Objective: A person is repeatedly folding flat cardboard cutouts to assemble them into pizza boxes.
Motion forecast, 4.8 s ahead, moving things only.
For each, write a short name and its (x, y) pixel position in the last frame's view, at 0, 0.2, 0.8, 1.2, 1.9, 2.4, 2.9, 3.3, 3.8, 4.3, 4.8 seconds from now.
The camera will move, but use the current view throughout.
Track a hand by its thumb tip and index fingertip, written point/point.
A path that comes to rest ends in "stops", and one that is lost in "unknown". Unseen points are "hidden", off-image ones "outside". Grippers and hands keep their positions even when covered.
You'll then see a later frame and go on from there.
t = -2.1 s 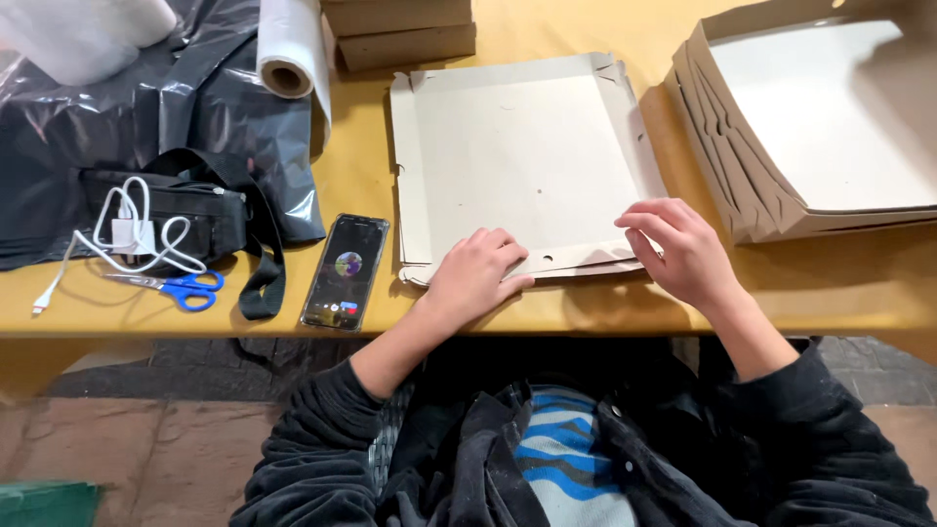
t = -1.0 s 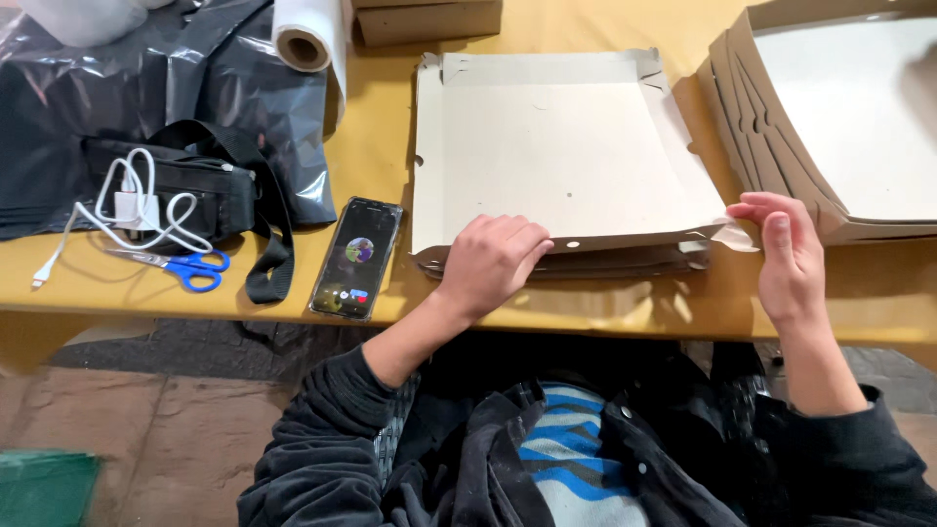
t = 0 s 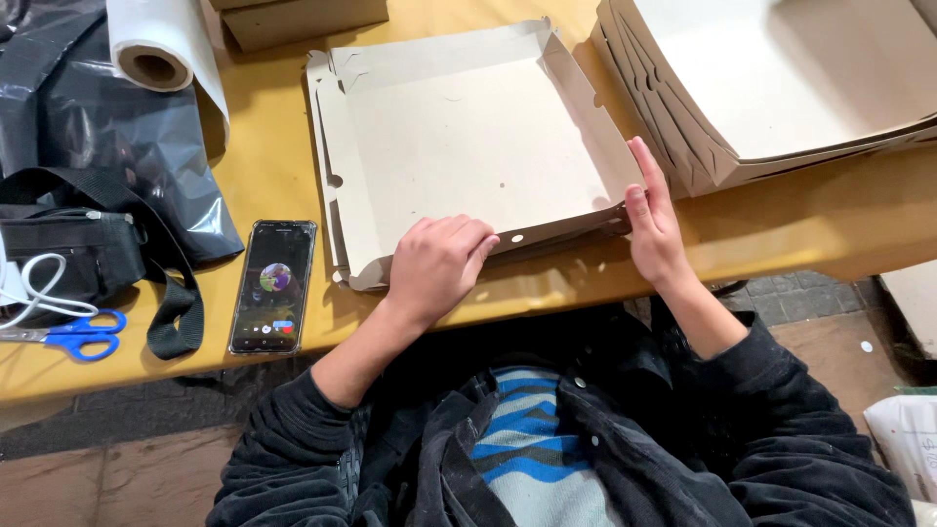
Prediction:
cardboard pizza box blank: (471, 143) (471, 145) (474, 146) (482, 149) (480, 174) (476, 163) (488, 148) (489, 148) (490, 149) (485, 144) (483, 156)
left hand: (494, 238)/(490, 241) (494, 239)/(488, 241) (500, 245)/(494, 244) (500, 259)/(497, 254) (424, 318)/(438, 315) (452, 299)/(464, 301) (496, 290)/(505, 276) (494, 291)/(503, 274) (493, 292)/(504, 268) (492, 286)/(506, 259) (428, 251)/(436, 239)
right hand: (634, 186)/(638, 140) (632, 190)/(642, 140) (642, 185)/(649, 139) (650, 179)/(660, 136) (649, 175)/(653, 165) (609, 194)/(615, 161) (507, 300)/(496, 293) (501, 298)/(498, 289) (494, 286)/(491, 280) (479, 292)/(490, 278) (527, 293)/(518, 283)

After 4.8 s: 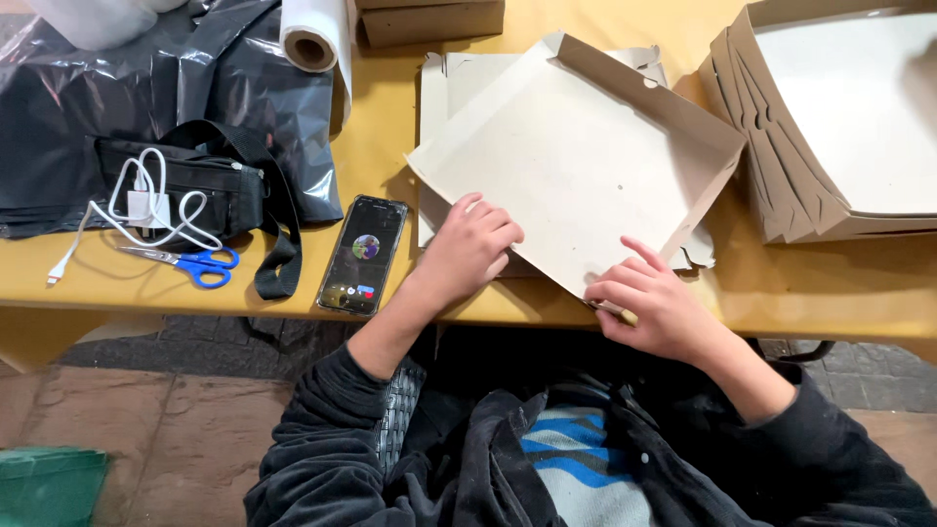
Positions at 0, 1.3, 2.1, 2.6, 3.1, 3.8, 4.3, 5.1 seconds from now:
cardboard pizza box blank: (577, 170) (593, 160) (604, 155) (601, 154) (603, 154) (583, 168) (583, 168) (595, 176)
left hand: (504, 252)/(514, 241) (550, 290)/(581, 282) (542, 262)/(548, 234) (538, 255)/(553, 236) (531, 246)/(543, 237) (483, 237)/(495, 234) (487, 239)/(494, 236) (520, 299)/(544, 298)
right hand: (597, 308)/(590, 297) (652, 264)/(650, 249) (565, 290)/(555, 281) (554, 273)/(551, 262) (548, 286)/(551, 260) (564, 313)/(552, 295) (635, 292)/(620, 264) (667, 266)/(655, 242)

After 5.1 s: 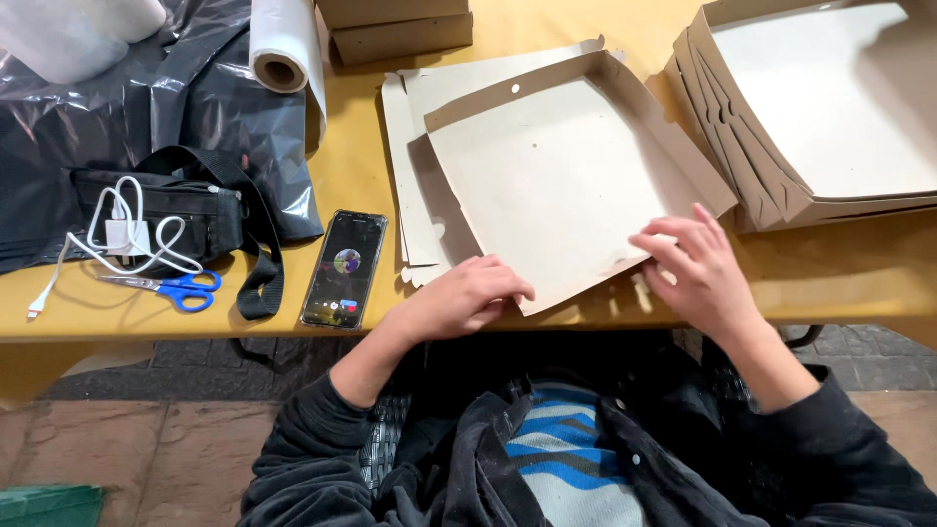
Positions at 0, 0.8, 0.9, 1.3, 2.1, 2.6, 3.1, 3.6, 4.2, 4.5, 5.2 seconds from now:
cardboard pizza box blank: (568, 179) (574, 166) (574, 168) (572, 166) (563, 121) (705, 75) (913, 85) (917, 67) (888, 80) stops
left hand: (503, 304)/(526, 300) (522, 312)/(547, 280) (523, 315)/(545, 278) (524, 308)/(529, 286) (507, 265)/(504, 261) (632, 225)/(628, 226) (776, 172)/(800, 179) (826, 172)/(825, 168) (832, 203)/(805, 191) (818, 196)/(800, 185) (812, 194)/(803, 184)
right hand: (645, 262)/(631, 240) (525, 301)/(525, 294) (522, 299)/(529, 295) (531, 293)/(534, 286) (624, 211)/(624, 220) (772, 176)/(767, 184) outside outside outside outside outside

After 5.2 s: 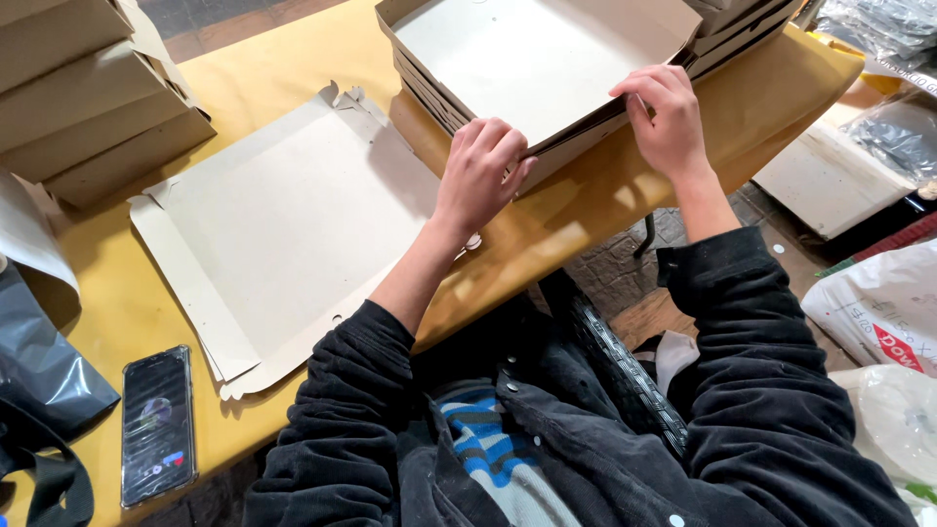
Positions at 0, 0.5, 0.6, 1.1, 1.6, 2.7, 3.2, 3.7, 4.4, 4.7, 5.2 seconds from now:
cardboard pizza box blank: (533, 50) (515, 84) stops
cardboard pizza box blank: (293, 231) (293, 231) (293, 231) (293, 231) (286, 233) (289, 229) (285, 233) (281, 234) (280, 241) (286, 241) (279, 257)
left hand: (531, 159)/(518, 155) (532, 172)/(523, 148) (524, 177)/(518, 147) (414, 286)/(403, 264) (349, 321)/(345, 300) (312, 304)/(332, 287) (323, 301)/(340, 284) (338, 299)/(350, 288) (336, 343)/(332, 324) (280, 373)/(280, 376) (358, 376)/(350, 366)
right hand: (632, 90)/(614, 96) (619, 95)/(611, 92) (610, 98)/(603, 95) (469, 205)/(460, 205) (453, 218)/(436, 203) (446, 200)/(446, 194) (439, 214)/(440, 208) (441, 213)/(442, 198) (451, 208)/(447, 201) (453, 207)/(452, 198) (430, 244)/(422, 223)

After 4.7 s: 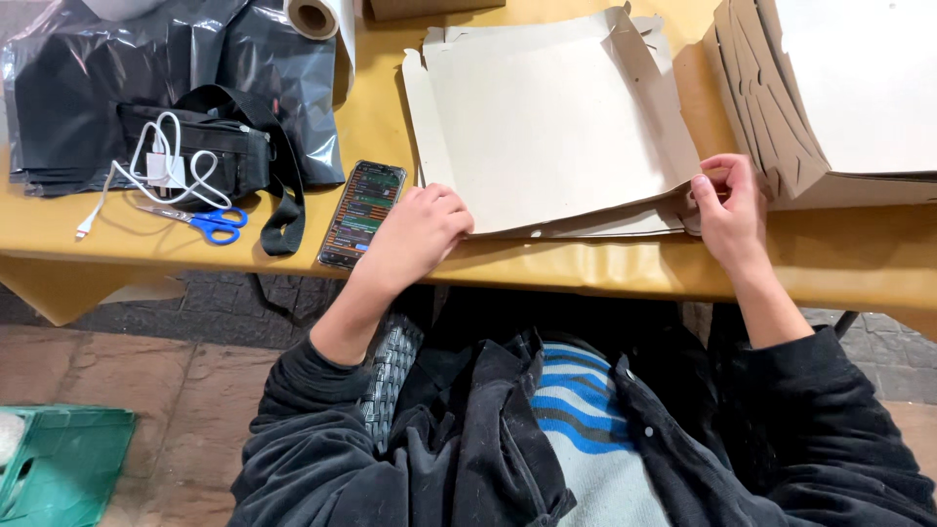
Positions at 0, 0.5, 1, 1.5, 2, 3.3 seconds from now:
cardboard pizza box blank: (549, 123) (546, 132) (550, 131) (554, 127) (554, 126) (591, 127)
left hand: (464, 233)/(463, 235) (525, 275)/(525, 262) (500, 270)/(511, 265) (497, 246)/(500, 236) (527, 237)/(527, 229) (501, 222)/(497, 222)
right hand: (699, 178)/(705, 169) (659, 200)/(670, 175) (526, 289)/(523, 281) (530, 277)/(531, 277) (544, 263)/(533, 250) (724, 217)/(706, 202)

